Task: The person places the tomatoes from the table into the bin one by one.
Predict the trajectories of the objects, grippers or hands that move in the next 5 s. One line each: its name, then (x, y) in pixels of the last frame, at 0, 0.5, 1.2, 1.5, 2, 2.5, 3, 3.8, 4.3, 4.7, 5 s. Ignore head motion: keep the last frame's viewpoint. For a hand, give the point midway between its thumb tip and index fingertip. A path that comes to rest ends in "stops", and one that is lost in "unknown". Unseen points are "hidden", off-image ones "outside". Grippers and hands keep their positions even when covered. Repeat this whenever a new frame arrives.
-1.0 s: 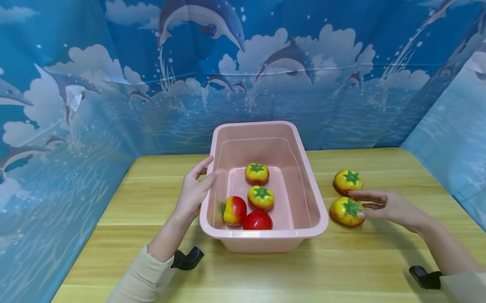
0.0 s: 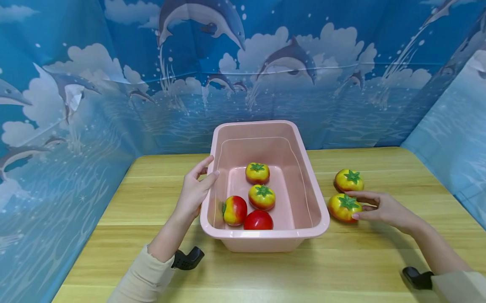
yellow-red tomato with green top: (344, 208) (342, 198) (339, 171) (334, 161) (319, 152) (299, 153) (278, 162) (281, 223) stops
right hand: (357, 204) (356, 194) (354, 167) (350, 156) (334, 146) (312, 147) (292, 157) (289, 162) (309, 154) (339, 161) (355, 165)

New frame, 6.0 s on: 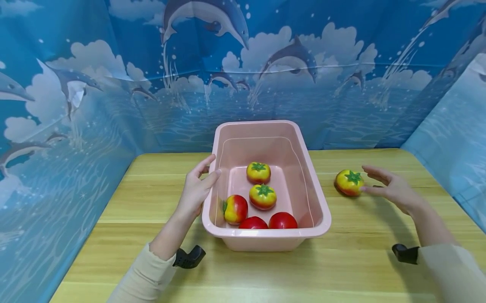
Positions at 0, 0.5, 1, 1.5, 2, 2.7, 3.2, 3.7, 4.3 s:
yellow-red tomato with green top: (349, 183) (349, 183) (348, 182) (340, 171) (327, 153) (317, 133) (310, 128) (296, 127) (278, 119)
right hand: (369, 176) (364, 178) (360, 178) (351, 168) (339, 148) (328, 127) (321, 122) (307, 121) (288, 112)

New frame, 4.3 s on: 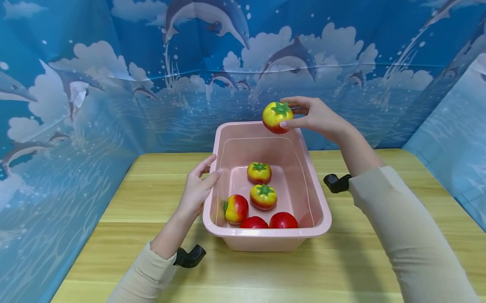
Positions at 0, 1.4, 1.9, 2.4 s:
yellow-red tomato with green top: (277, 117) (242, 135) (239, 144) (238, 154)
right hand: (288, 112) (251, 131) (247, 142) (245, 151)

